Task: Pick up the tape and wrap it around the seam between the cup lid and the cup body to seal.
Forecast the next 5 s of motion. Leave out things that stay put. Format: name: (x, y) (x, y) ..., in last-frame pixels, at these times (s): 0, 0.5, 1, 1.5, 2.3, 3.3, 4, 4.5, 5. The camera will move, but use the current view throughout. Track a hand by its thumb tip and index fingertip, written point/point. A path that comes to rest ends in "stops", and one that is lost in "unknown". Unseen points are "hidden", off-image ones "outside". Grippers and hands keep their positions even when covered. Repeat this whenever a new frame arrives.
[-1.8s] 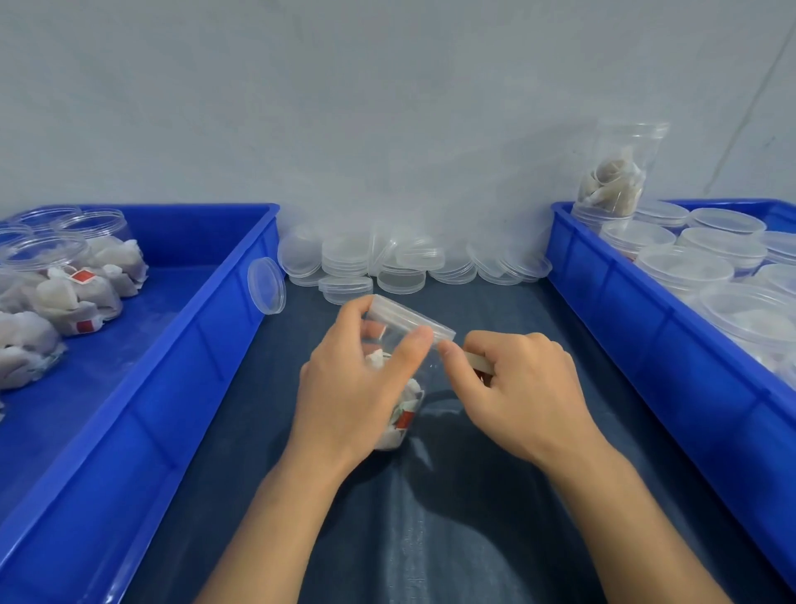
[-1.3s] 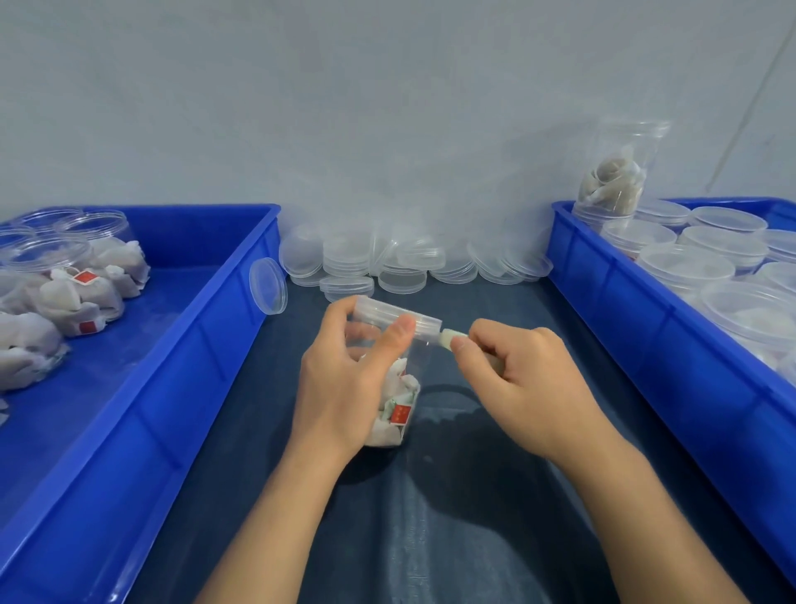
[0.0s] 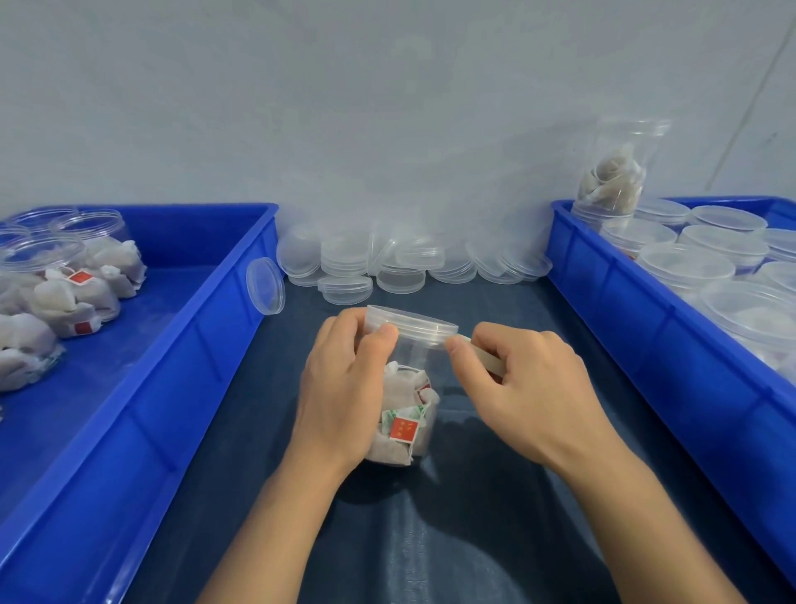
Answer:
clear lidded cup of tea bags: (403, 389) (400, 383) (396, 383) (404, 391) (397, 386) (398, 394) (398, 391) (402, 398) (402, 406)
left hand: (380, 328)/(397, 331) (422, 327)/(390, 306) (404, 323)/(388, 310) (403, 323)/(397, 323) (445, 346)/(381, 313) (391, 324)/(396, 321) (416, 338)/(398, 305) (408, 330)/(392, 313) (409, 339)/(399, 322)
right hand: (457, 341)/(506, 377) (459, 350)/(502, 381) (470, 346)/(503, 376) (468, 341)/(504, 373) (452, 349)/(497, 385) (464, 340)/(498, 369) (446, 356)/(493, 383) (470, 343)/(510, 379) (462, 347)/(513, 382)

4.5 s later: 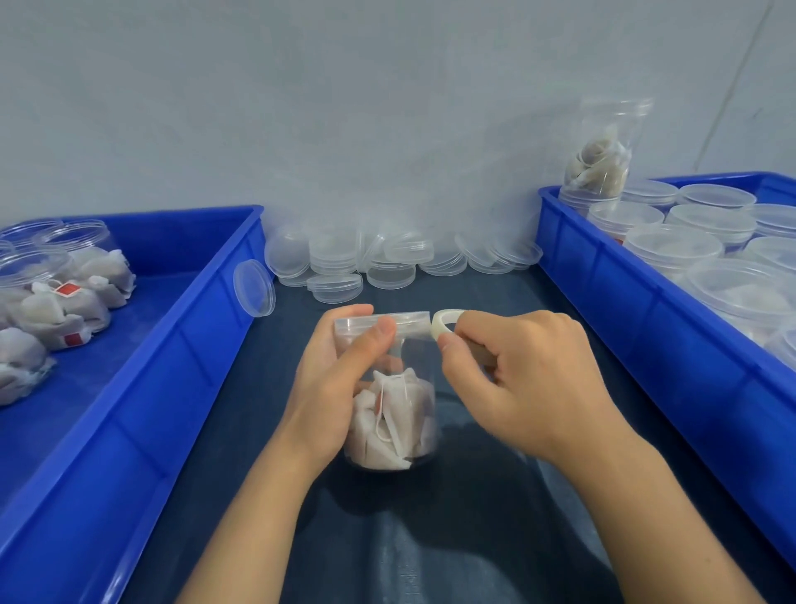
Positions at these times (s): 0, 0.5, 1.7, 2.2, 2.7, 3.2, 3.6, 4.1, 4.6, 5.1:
clear lidded cup of tea bags: (388, 394) (388, 401) (389, 379) (386, 378) (389, 379) (388, 382) (388, 397) (403, 392) (403, 386) (403, 382)
roll of clear tape: (463, 334) (471, 342) (469, 348) (460, 342) (466, 341) (469, 344) (474, 348) (484, 330) (469, 360) (475, 389)
left hand: (388, 325)/(376, 309) (390, 334)/(384, 318) (432, 341)/(369, 277) (422, 345)/(370, 290) (440, 345)/(368, 289) (439, 348)/(369, 291) (414, 345)/(380, 315) (381, 318)/(433, 344) (394, 321)/(384, 317) (407, 322)/(375, 303)
right hand: (452, 335)/(494, 369) (445, 339)/(497, 372) (445, 337)/(495, 371) (442, 339)/(476, 375) (448, 339)/(475, 373) (448, 346)/(492, 376) (445, 340)/(498, 377) (489, 323)/(533, 357) (443, 363)/(457, 377) (424, 328)/(432, 331)

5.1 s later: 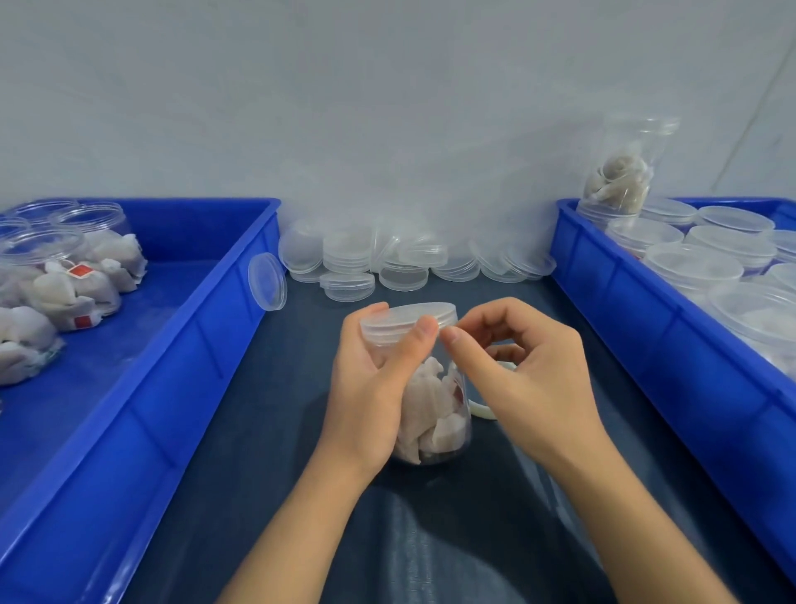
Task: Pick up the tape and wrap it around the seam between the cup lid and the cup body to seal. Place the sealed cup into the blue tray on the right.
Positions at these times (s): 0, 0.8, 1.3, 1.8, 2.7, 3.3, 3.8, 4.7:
clear lidded cup of tea bags: (420, 386) (433, 401) (430, 403) (432, 403) (439, 404) (461, 404) (680, 327) outside
left hand: (432, 327)/(394, 305) (430, 338)/(413, 319) (426, 332)/(416, 324) (426, 338)/(420, 326) (412, 345)/(417, 328) (421, 371)/(409, 306) (522, 294)/(492, 239) outside
right hand: (447, 334)/(456, 337) (444, 337)/(437, 309) (459, 329)/(443, 301) (461, 342)/(442, 305) (466, 338)/(443, 311) (450, 339)/(445, 308) (525, 270)/(544, 240) outside

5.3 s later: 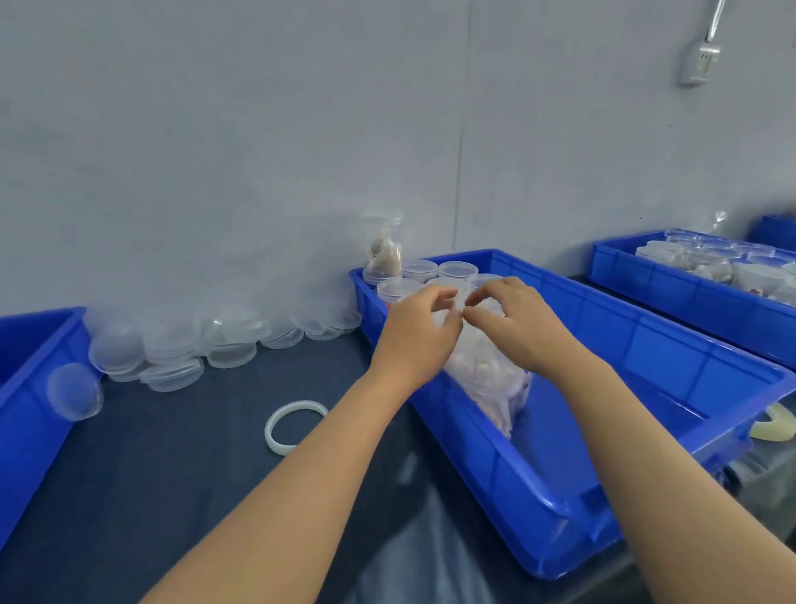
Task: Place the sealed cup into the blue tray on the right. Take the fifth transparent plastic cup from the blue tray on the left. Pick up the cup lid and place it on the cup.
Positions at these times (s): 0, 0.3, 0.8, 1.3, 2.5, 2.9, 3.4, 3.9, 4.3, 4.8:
clear plastic cup of tea bags: hidden hidden outside outside outside outside (175, 410) (172, 414) (141, 418) (143, 416)
left hand: (457, 311)/(457, 290) (259, 388)/(280, 362) (170, 483)/(197, 466) outside outside (45, 398)/(107, 318) (158, 437)/(157, 402) (207, 425)/(163, 401) (181, 419)/(109, 405) (185, 419)/(111, 405)
right hand: (468, 308)/(466, 307) (272, 384)/(256, 385) (175, 499)/(180, 498) outside outside (52, 316)/(64, 263) (152, 440)/(208, 365) (235, 361)/(216, 352) (169, 386)/(171, 368) (177, 378)/(166, 371)

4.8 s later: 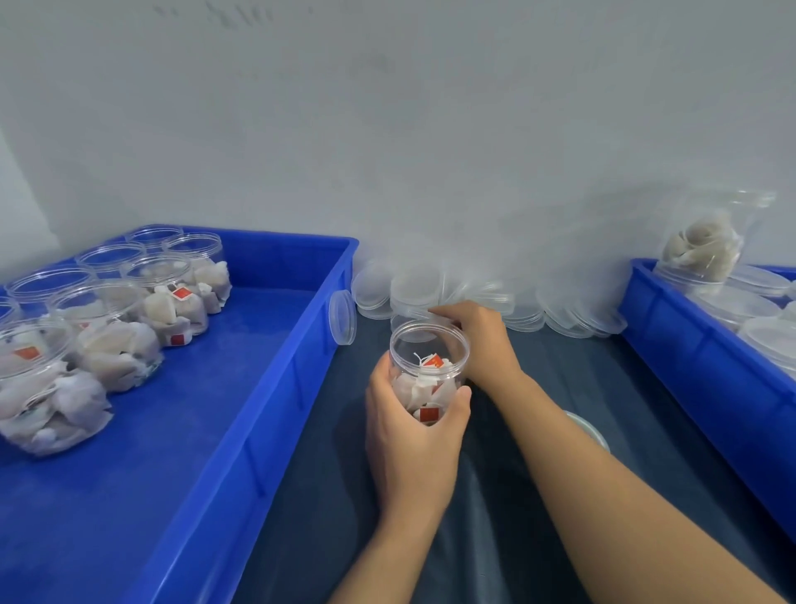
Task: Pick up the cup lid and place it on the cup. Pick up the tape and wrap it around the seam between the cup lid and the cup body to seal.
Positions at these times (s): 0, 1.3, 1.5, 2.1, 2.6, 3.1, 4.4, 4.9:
roll of clear tape: (582, 435) (582, 435) (582, 435) (582, 435) (582, 435) (582, 435) hidden (556, 444)
clear plastic cup of tea bags: (428, 372) (524, 427) (526, 430) (533, 463) (540, 476) (526, 426) (578, 473) (485, 411)
translucent round cup lid: (420, 314) (563, 389) (565, 390) (560, 400) (566, 398) (566, 392) (585, 387) (490, 355)
left hand: (466, 391)/(398, 349) (580, 465)/(507, 357) (581, 470)/(509, 362) (563, 447)/(542, 409) (537, 419)/(559, 433) (570, 455)/(511, 348) (582, 431)/(567, 412) (513, 405)/(450, 361)
right hand: (433, 334)/(425, 323) (577, 397)/(572, 389) (577, 397)/(557, 359) (582, 408)/(545, 377) (600, 411)/(551, 379) (565, 403)/(548, 357) (623, 383)/(565, 377) (541, 470)/(555, 462)

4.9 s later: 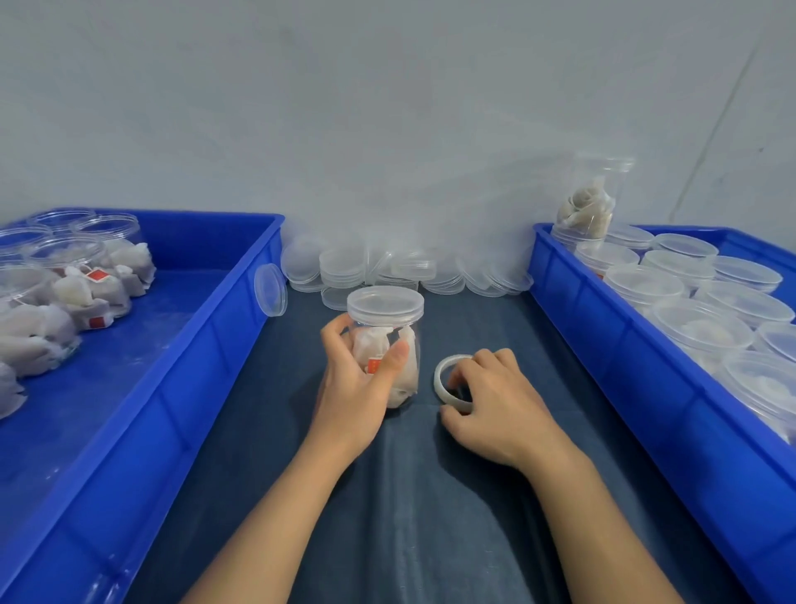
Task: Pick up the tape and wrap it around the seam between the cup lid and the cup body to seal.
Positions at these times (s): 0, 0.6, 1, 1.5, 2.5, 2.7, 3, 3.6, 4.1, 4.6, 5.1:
roll of clear tape: (460, 382) (452, 321) (449, 315) (445, 320) (450, 321) (452, 320) (459, 329) (464, 334) (444, 325) (441, 328) (437, 330)
left hand: (405, 343)/(360, 316) (424, 346)/(387, 287) (415, 343)/(408, 312) (403, 323)/(398, 331) (413, 334)/(404, 334) (402, 334)/(400, 338) (398, 334)/(397, 339) (379, 348)/(382, 361) (366, 343)/(370, 349) (369, 338)/(374, 345) (376, 335)/(356, 341)
right hand: (444, 403)/(456, 395) (453, 344)/(450, 343) (441, 349)/(434, 345) (440, 358)/(431, 347) (442, 355)/(433, 347) (438, 355)/(434, 340) (438, 340)/(443, 321) (445, 331)/(449, 321) (432, 322)/(422, 314) (444, 323)/(433, 336) (435, 320)/(427, 321)

